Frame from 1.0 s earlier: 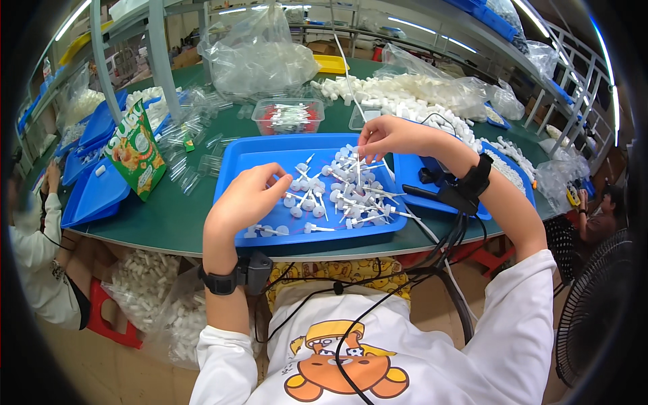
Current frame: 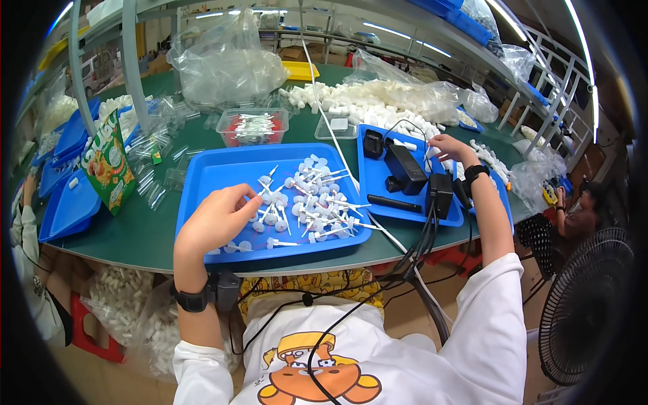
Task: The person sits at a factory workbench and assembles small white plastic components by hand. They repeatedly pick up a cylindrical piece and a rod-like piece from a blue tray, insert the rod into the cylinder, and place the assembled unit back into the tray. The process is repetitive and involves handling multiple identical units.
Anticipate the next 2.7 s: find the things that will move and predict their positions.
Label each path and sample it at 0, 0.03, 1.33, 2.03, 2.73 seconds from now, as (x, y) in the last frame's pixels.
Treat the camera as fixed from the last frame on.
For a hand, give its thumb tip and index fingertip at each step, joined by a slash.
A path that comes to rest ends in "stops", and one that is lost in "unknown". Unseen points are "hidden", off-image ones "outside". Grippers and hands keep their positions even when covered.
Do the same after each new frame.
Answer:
small white plastic rod with round cap: (431, 154) (433, 154) (425, 163) (424, 165) (422, 140)
left hand: (259, 200)/(253, 204) (260, 200)/(254, 204) (263, 202)/(259, 205) (267, 204)/(263, 207) (280, 202)/(279, 205)
right hand: (428, 142)/(428, 145) (428, 143)/(428, 146) (418, 155)/(418, 161) (416, 155)/(417, 161) (425, 129)/(418, 135)

